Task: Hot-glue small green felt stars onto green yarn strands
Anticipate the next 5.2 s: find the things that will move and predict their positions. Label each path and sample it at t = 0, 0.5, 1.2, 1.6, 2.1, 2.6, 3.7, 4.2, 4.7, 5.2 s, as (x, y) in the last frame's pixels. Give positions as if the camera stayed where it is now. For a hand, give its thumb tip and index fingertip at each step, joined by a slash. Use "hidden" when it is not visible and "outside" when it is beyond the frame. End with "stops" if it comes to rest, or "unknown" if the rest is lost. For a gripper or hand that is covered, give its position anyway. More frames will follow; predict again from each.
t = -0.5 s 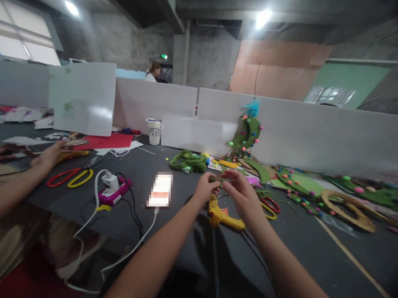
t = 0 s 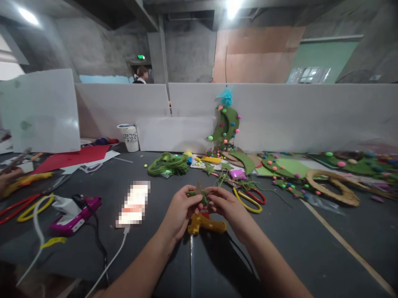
small green and brown star: (199, 195) (197, 197) (204, 203) (205, 206) (205, 206) (203, 205) (192, 177) (195, 180) (199, 183) (202, 187)
green yarn strand: (225, 180) (224, 187) (222, 186) (223, 186) (222, 189) (222, 189) (221, 190) (224, 193) stops
left hand: (203, 196)/(200, 194) (202, 197)/(197, 194) (209, 208)/(205, 204) (210, 212)/(207, 207) (210, 213)/(205, 207) (208, 210)/(202, 204) (194, 182)/(189, 179) unknown
right hand: (208, 196)/(206, 192) (211, 206)/(206, 205) (217, 202)/(215, 206) (216, 205)/(216, 208) (214, 205)/(214, 209) (213, 203)/(213, 205) (208, 186)/(209, 182) unknown

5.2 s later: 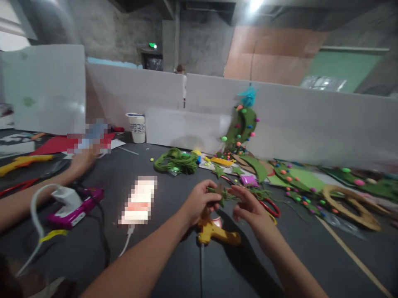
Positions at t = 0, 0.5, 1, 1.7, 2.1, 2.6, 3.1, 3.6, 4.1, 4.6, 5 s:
small green and brown star: (219, 193) (221, 198) (218, 195) (226, 202) (223, 199) (220, 199) (220, 202) (224, 208) (219, 197) (215, 195) (221, 205)
left hand: (223, 198)/(216, 193) (225, 204)/(221, 199) (223, 199)/(218, 194) (231, 210)/(227, 205) (229, 203)/(223, 199) (230, 205)/(224, 202) (228, 211)/(225, 209) (231, 219)/(229, 215) (230, 203)/(224, 201) (226, 201)/(223, 197) (229, 214)/(228, 213)
right hand: (234, 209)/(232, 189) (240, 207)/(235, 207) (233, 210)/(228, 209) (236, 204)/(235, 207) (235, 204)/(232, 204) (233, 208)/(229, 211) (235, 207)/(232, 210) (234, 209)/(235, 214) (231, 207)/(226, 210) (230, 209)/(225, 208) (235, 207)/(232, 210)

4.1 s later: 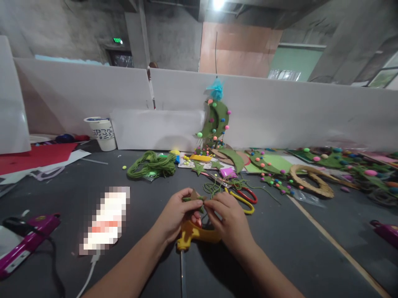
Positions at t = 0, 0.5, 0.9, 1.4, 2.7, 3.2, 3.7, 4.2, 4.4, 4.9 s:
yellow hot glue gun: (193, 234) (193, 234) (193, 234) (193, 234) (189, 230) (214, 214) (218, 210) (223, 206) stops
small green and brown star: (193, 198) (190, 196) (197, 205) (198, 207) (182, 179) (173, 185) (184, 189) stops
left hand: (204, 202)/(200, 201) (201, 200)/(199, 196) (206, 214)/(205, 212) (209, 214)/(207, 211) (191, 183)/(190, 181) (183, 185)/(183, 185) (196, 192)/(195, 190) (199, 194)/(198, 193) stops
right hand: (207, 206)/(203, 209) (207, 207)/(202, 208) (211, 205)/(208, 209) (211, 211)/(212, 213) (211, 237)/(196, 233) (214, 222)/(211, 219) unknown

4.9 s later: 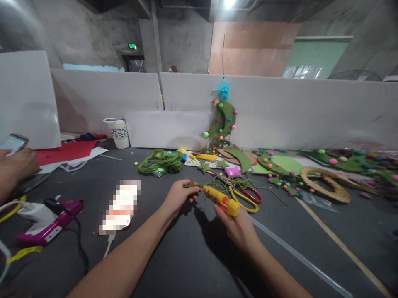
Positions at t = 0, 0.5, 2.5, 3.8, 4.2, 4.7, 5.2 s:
yellow hot glue gun: (223, 200) (222, 200) (223, 201) (210, 219) (218, 221) stops
small green and brown star: (191, 185) (191, 185) (191, 185) (183, 176) (201, 189) (202, 190) (203, 195)
left hand: (202, 189)/(201, 188) (202, 189)/(201, 188) (201, 189)/(200, 190) (193, 178)/(193, 177) (211, 193)/(209, 191) (212, 195)/(211, 194) (214, 201)/(212, 201)
right hand: (216, 207)/(214, 208) (215, 206)/(214, 208) (215, 206)/(212, 207) (222, 226)/(212, 215) (213, 204)/(210, 189) (218, 203)/(214, 202) (217, 203)/(215, 206)

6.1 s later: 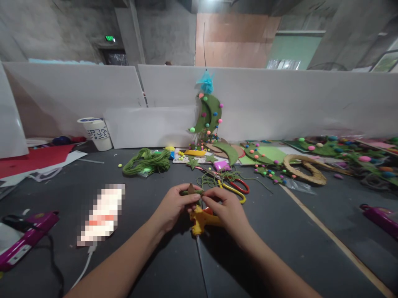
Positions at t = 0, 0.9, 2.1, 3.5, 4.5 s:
small green and brown star: (192, 191) (194, 199) (190, 193) (192, 195) (193, 201)
left hand: (201, 196)/(201, 193) (205, 208)/(203, 206) (200, 200)/(199, 195) (202, 201)/(202, 196) (203, 209)/(203, 206)

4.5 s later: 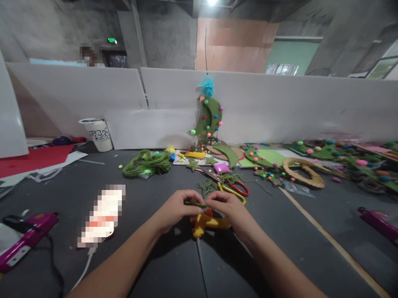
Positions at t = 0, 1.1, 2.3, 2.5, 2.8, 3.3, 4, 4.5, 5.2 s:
yellow hot glue gun: (204, 223) (204, 223) (208, 226) (240, 201) (243, 202) (240, 202) (239, 202) (238, 203) (244, 202)
small green and brown star: (194, 203) (192, 192) (176, 177) (178, 179) (182, 188) (185, 190) stops
green yarn strand: (206, 187) (205, 187) (204, 189) (202, 190) (205, 205) (205, 206) stops
left hand: (204, 211)/(204, 208) (198, 197)/(199, 190) (182, 182)/(182, 178) (183, 184)/(183, 180) (186, 195)/(184, 195) (188, 198)/(186, 197) (187, 198)/(186, 197) (188, 199)/(189, 198) (190, 197)/(188, 194)
right hand: (207, 202)/(208, 205) (208, 201)/(201, 195) (211, 231)/(212, 232) (224, 209)/(218, 210) (231, 205)/(225, 221) (226, 207)/(225, 228) (225, 206)/(228, 231) (224, 208)/(228, 229) (229, 207)/(230, 227)

